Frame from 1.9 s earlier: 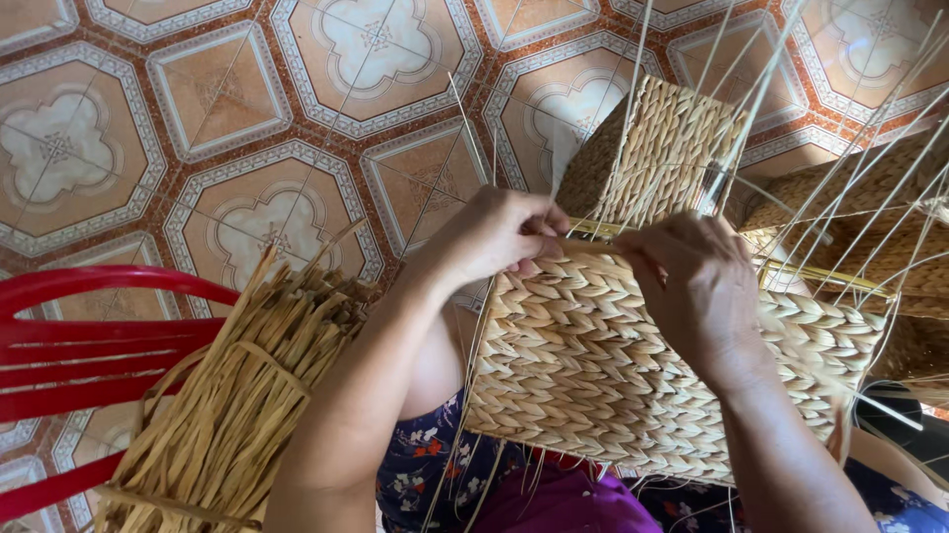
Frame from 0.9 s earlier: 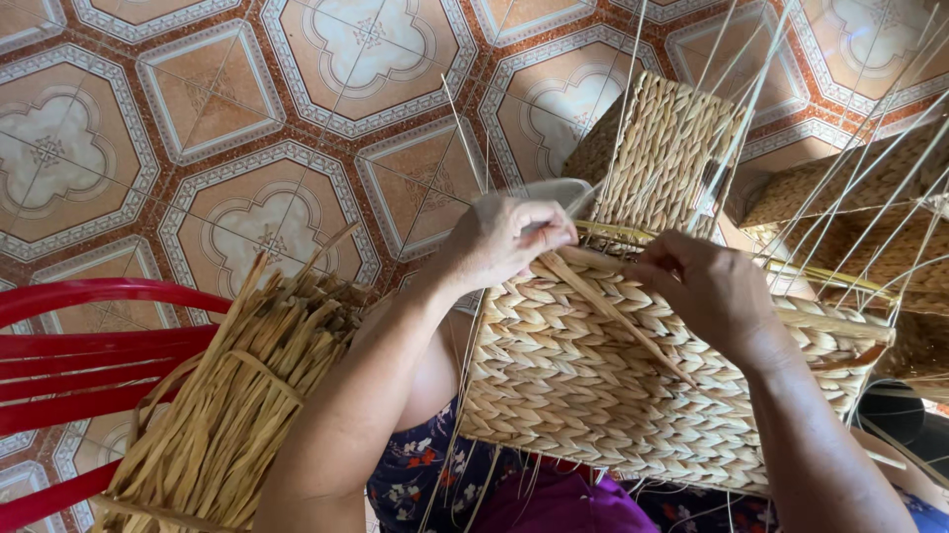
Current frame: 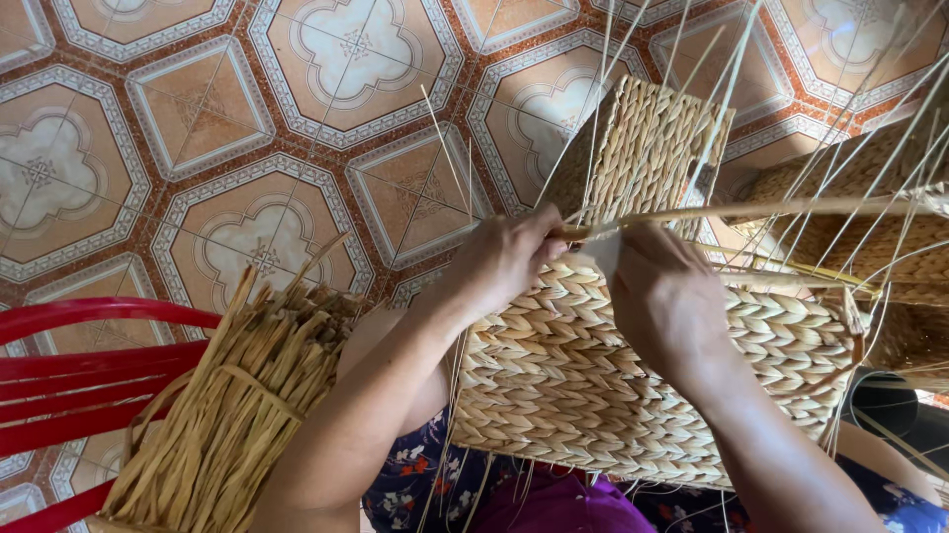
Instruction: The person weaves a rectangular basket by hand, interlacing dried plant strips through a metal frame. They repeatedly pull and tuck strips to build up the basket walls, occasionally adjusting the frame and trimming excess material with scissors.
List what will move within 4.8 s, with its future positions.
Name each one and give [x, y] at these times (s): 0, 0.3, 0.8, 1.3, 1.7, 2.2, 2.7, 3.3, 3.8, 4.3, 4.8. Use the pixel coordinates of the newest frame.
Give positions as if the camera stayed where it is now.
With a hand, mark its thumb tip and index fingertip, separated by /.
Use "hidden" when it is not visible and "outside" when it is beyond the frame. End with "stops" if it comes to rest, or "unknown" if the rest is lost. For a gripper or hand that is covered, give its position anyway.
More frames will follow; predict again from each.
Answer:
dried plant weaving strips: [667, 216] [679, 202] [631, 290] [621, 293] [654, 246] [643, 285] [645, 295] [652, 277] [685, 191] [656, 307] [662, 316]
left hand: [557, 235]/[550, 244] [544, 237]/[551, 219] [570, 272]/[572, 257] [579, 239]/[564, 232] [579, 246]/[562, 251] [578, 251]/[576, 252] [586, 240]/[589, 241] [602, 272]/[596, 255] [587, 255]/[585, 255] [615, 263]/[621, 268] [620, 265]/[603, 239]
right hand: [608, 251]/[612, 249] [643, 214]/[634, 213] [633, 284]/[640, 261] [623, 321]/[632, 311] [665, 283]/[667, 274] [676, 251]/[655, 262] [655, 297]/[663, 299] [675, 290]/[680, 281] [652, 250]/[645, 255] [667, 297]/[681, 292] [666, 355]/[676, 344]

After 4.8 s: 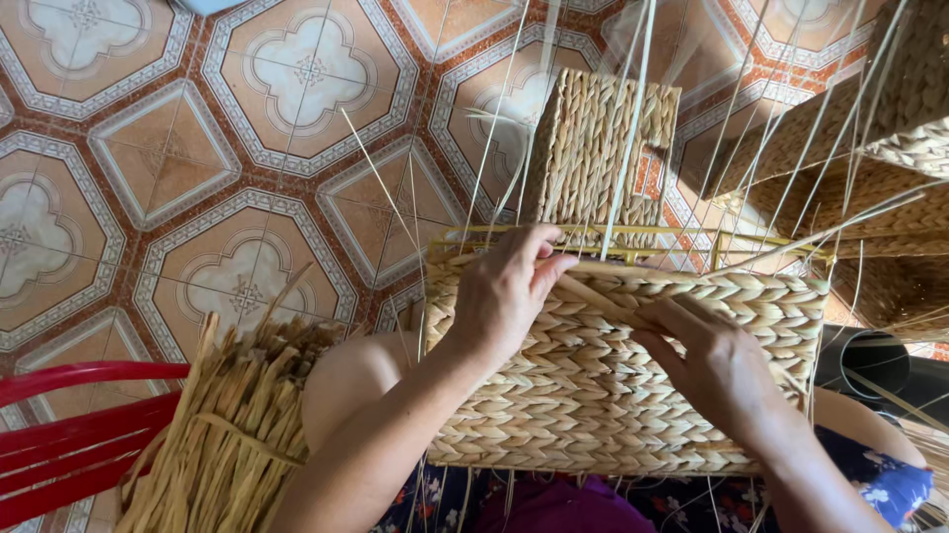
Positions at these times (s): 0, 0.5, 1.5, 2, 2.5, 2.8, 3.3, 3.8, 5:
dried plant weaving strips: [623, 296] [687, 201] [622, 288] [669, 305] [699, 244] [629, 271] [651, 331] [657, 321] [648, 295]
left hand: [572, 251]/[552, 227] [575, 247]/[568, 242] [571, 235]/[579, 234] [588, 253]/[579, 245] [586, 255]/[591, 240] [585, 254]/[580, 250] [603, 252]/[602, 252] [571, 228]/[568, 221] [595, 286]/[601, 277]
right hand: [633, 333]/[643, 321] [610, 271]/[603, 255] [649, 289]/[665, 281] [676, 377]/[663, 350] [619, 262]/[607, 244] [668, 249]/[644, 259] [690, 277]/[694, 248] [683, 292]/[698, 269] [613, 284]/[604, 258]

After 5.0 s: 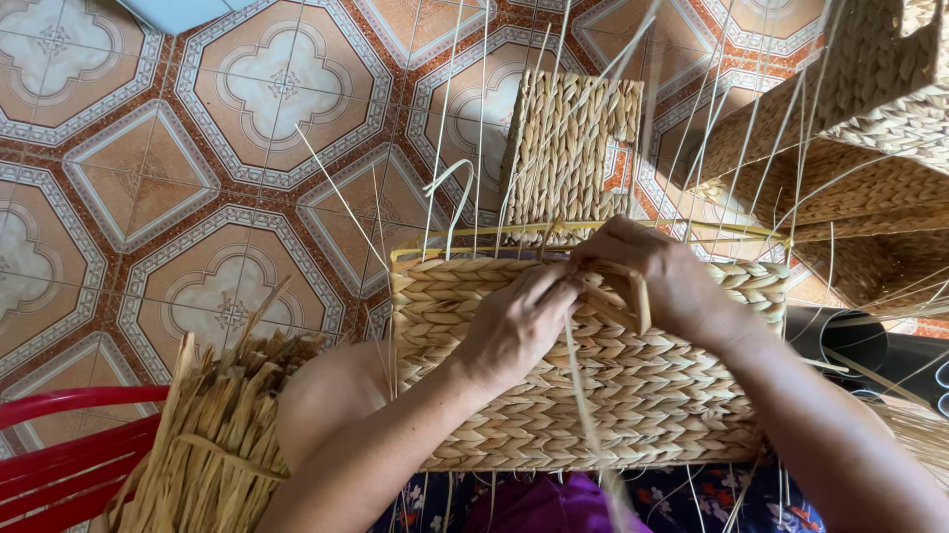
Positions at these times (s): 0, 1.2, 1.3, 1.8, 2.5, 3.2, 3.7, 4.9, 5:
partly woven basket on metal frame: [587, 355] [589, 357] [589, 358] [584, 361] [566, 356] [563, 350] [584, 370] [590, 351] [587, 352]
dried plant weaving strips: [623, 293] [648, 330] [647, 331] [660, 317] [675, 331] [658, 331] [572, 269] [507, 307] [496, 318]
left hand: [569, 289]/[574, 279] [558, 286]/[558, 269] [560, 284]/[553, 271] [553, 249]/[544, 226] [597, 255]/[594, 251] [599, 248]/[598, 227] [361, 324]/[336, 284] [483, 303]/[498, 278] [532, 279]/[541, 271]
right hand: [588, 285]/[577, 260] [651, 208]/[653, 211] [655, 212]/[651, 218] [636, 255]/[631, 262] [630, 227]/[607, 228] [762, 312]/[772, 287] [767, 327]/[773, 301] [617, 323]/[634, 272] [570, 305]/[580, 262]

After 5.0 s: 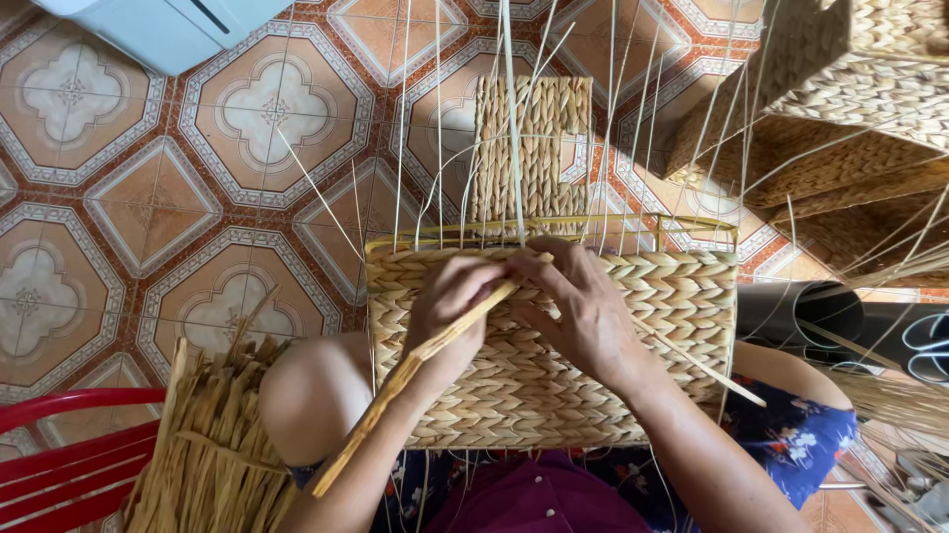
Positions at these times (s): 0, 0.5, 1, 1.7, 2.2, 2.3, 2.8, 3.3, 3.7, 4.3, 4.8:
dried plant weaving strips: [467, 318] [494, 357] [652, 282] [649, 242] [686, 169] [660, 234] [619, 287] [635, 266] [667, 283] [638, 272] [634, 274]
left hand: [494, 279]/[499, 270] [528, 280]/[531, 254] [527, 281]/[557, 258] [556, 265]/[572, 256] [557, 261]/[560, 254] [550, 261]/[556, 257] [573, 261]/[582, 259] [599, 258]/[598, 266] [577, 260]/[580, 257] [595, 261]/[604, 259] [586, 247]/[591, 214]
right hand: [532, 300]/[534, 259] [549, 287]/[548, 266] [621, 331]/[605, 325] [594, 304]/[595, 266] [590, 249]/[584, 232] [589, 243]/[582, 235] [625, 265]/[633, 248] [661, 276]/[654, 256] [622, 225]/[621, 214] [668, 284]/[662, 258] [656, 301]/[652, 279]

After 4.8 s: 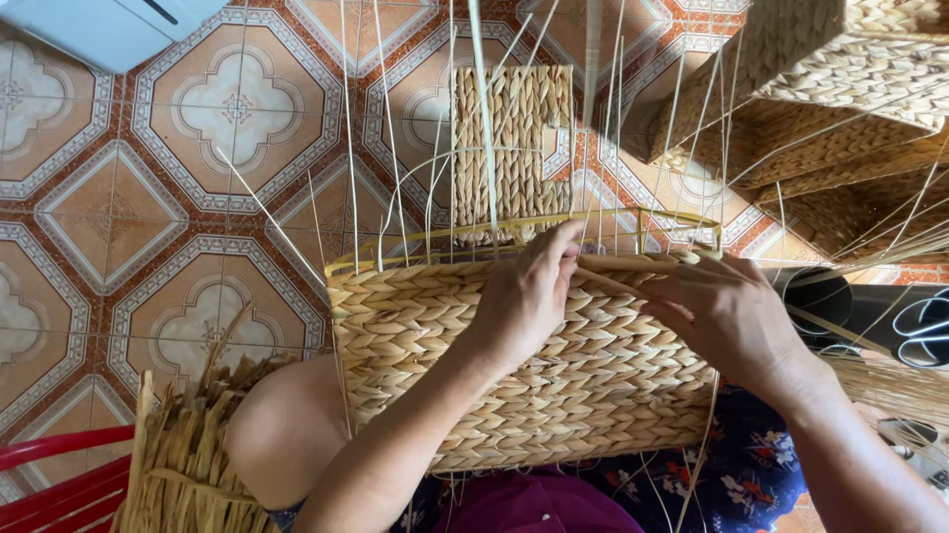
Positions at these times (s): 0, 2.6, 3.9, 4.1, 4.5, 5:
partly woven basket on metal frame: [525, 355] hidden [518, 376] [518, 376] [516, 380] [516, 387]
dried plant weaving strips: [623, 278] hidden [624, 317] [647, 351] [632, 332] [667, 232]
single dried plant strip: hidden [168, 340] [529, 342] [525, 406] hidden hidden
left hand: [572, 255]/[576, 221] [165, 360]/[174, 354] [574, 289]/[570, 286] [580, 305]/[571, 301] [575, 274]/[569, 272] [585, 280]/[583, 276]

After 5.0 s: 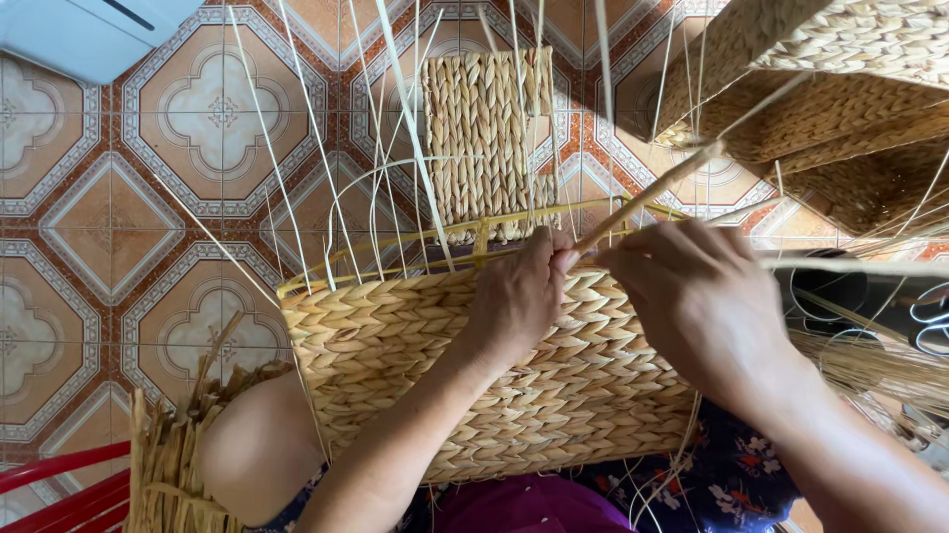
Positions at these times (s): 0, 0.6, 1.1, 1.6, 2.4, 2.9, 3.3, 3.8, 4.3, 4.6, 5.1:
dried plant weaving strips: [645, 200] [618, 269] [669, 297] [633, 269] [647, 278] [668, 280] [645, 273] [666, 231] [671, 263] [675, 270] [670, 271]
left hand: [567, 255]/[564, 251] [560, 250]/[560, 242] [586, 254]/[590, 243] [586, 243]/[592, 224] [594, 243]/[592, 239] [605, 237]/[616, 234] [599, 252]/[603, 229] [617, 250]/[613, 240] [619, 228]/[620, 231] [624, 232]/[634, 231] [619, 247]/[628, 212]
right hand: [620, 265]/[619, 250] [615, 238]/[609, 233] [663, 257]/[671, 236] [659, 301]/[669, 283] [721, 215]/[686, 230] [704, 256]/[718, 249] [670, 301]/[681, 268] [643, 241]/[646, 222] [695, 256]/[692, 232] [697, 249]/[698, 234] [694, 303]/[699, 283]

